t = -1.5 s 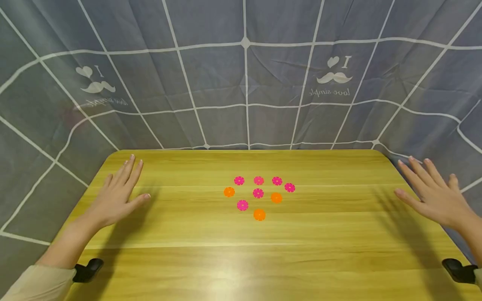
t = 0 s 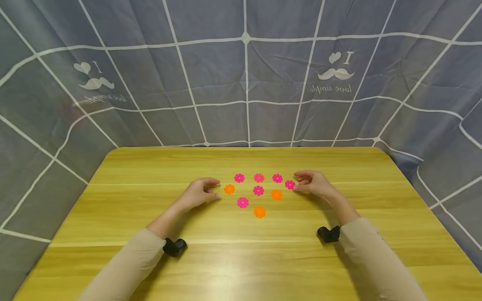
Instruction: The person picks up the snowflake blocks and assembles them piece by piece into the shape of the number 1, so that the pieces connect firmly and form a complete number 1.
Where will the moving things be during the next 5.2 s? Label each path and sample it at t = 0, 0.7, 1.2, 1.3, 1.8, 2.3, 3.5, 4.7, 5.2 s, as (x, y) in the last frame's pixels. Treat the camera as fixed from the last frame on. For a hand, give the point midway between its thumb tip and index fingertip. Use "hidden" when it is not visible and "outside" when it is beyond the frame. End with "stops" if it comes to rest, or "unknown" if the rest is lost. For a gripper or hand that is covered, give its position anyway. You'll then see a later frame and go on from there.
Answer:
orange snowflake block: (230, 189) (230, 189) (231, 190) (232, 192) (235, 194) (242, 199) (251, 203) stops
pink snowflake block: (290, 185) (289, 185) (288, 187) (288, 189) (283, 192) (270, 195) (261, 203) (255, 203) (256, 201)
left hand: (217, 189) (228, 191) (230, 191) (230, 191) (235, 192) (239, 196) (247, 201) stops
right hand: (293, 181) (287, 186) (288, 187) (287, 187) (281, 189) (268, 194) (260, 205) (255, 205) (255, 203)

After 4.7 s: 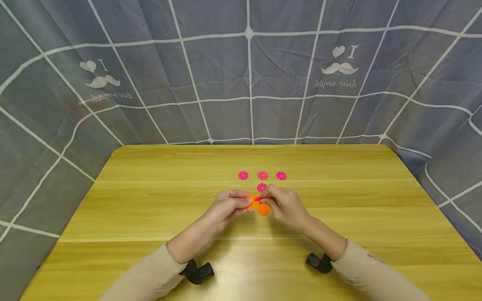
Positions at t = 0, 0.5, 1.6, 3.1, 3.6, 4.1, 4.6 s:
orange snowflake block: (252, 201) (253, 199) (251, 203) (240, 216) (240, 217) (243, 219) (245, 218)
pink snowflake block: (259, 199) (260, 197) (258, 198) (244, 209) (245, 209) (247, 211) (250, 210)
orange snowflake block: (264, 209) (264, 209) (264, 209) (264, 209) (264, 210) (265, 207) (263, 199)
left hand: (249, 200) (250, 198) (249, 202) (241, 207) (242, 208) (245, 209) (247, 208)
right hand: (258, 202) (258, 199) (258, 199) (260, 208) (261, 211) (261, 206) (259, 197)

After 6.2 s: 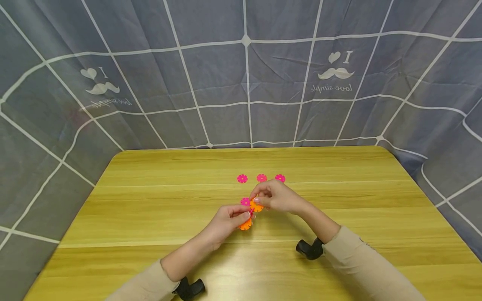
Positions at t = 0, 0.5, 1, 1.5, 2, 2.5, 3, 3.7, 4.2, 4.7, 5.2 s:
orange snowflake block: (246, 224) (249, 223) (250, 224) (254, 227) (251, 227) (243, 225) (234, 221) stops
pink snowflake block: (251, 213) (253, 212) (254, 215) (254, 216) (253, 216) (245, 214) (236, 212) (234, 210) (235, 209) stops
orange snowflake block: (257, 205) (257, 204) (258, 205) (258, 207) (256, 207) (248, 205) (239, 202) (236, 201) (238, 200) stops
left hand: (249, 214) (252, 212) (253, 212) (255, 212) (253, 211) (246, 209) (236, 205) (233, 204) (235, 204) stops
right hand: (250, 202) (251, 201) (251, 202) (255, 200) (252, 200) (248, 200) (246, 198) (240, 201) (241, 206) (244, 204) (248, 198)

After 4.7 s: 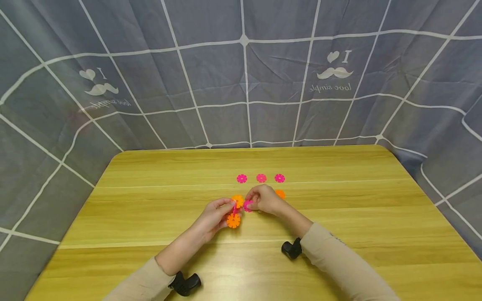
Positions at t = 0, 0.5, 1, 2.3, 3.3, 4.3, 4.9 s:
orange snowflake block: (233, 221) (234, 222) (237, 223) (239, 228) (238, 228) (241, 227) (242, 233)
pink snowflake block: (234, 211) (237, 212) (239, 213) (242, 218) (241, 218) (244, 217) (243, 222)
orange snowflake block: (237, 201) (240, 203) (242, 204) (246, 207) (248, 210) (248, 208) (246, 211)
pink snowflake block: (248, 205) (251, 201) (253, 192) (249, 196) (248, 199) stops
left hand: (234, 205) (237, 206) (239, 207) (243, 210) (243, 210) (247, 202) (246, 202)
right hand: (243, 204) (247, 198) (250, 189) (246, 193) stops

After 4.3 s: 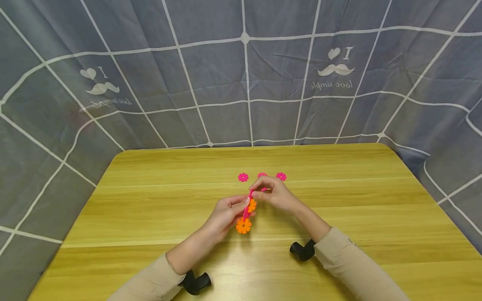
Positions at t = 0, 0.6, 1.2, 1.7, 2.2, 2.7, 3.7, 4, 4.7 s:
orange snowflake block: (243, 225) (244, 231) (243, 229) (242, 231) (245, 233) (245, 232) (243, 233) (242, 234) (238, 235)
pink snowflake block: (246, 215) (246, 220) (244, 219) (244, 221) (247, 222) (248, 222) (245, 222) stops
orange snowflake block: (251, 206) (248, 209) (247, 209) (247, 212) (250, 212) stops
orange snowflake block: hidden hidden (280, 194) (280, 192) (279, 193) (277, 195) (259, 194) stops
right hand: (248, 194) (250, 193) (273, 186) (278, 191) (276, 195) (274, 195) (254, 191) (253, 192) (251, 194)

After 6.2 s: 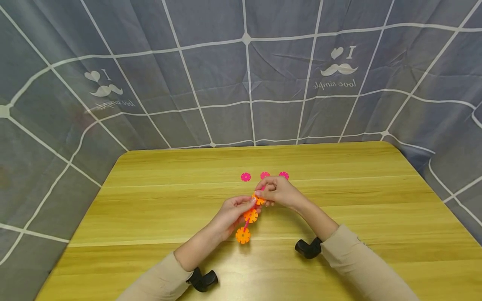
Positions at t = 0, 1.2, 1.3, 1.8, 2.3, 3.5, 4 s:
pink snowflake block: (284, 176) (284, 176) (284, 176) (284, 176) (283, 176) (283, 183) (277, 186)
right hand: (253, 194) (269, 184) (271, 182) (283, 172) (282, 173) (281, 183) (273, 184)

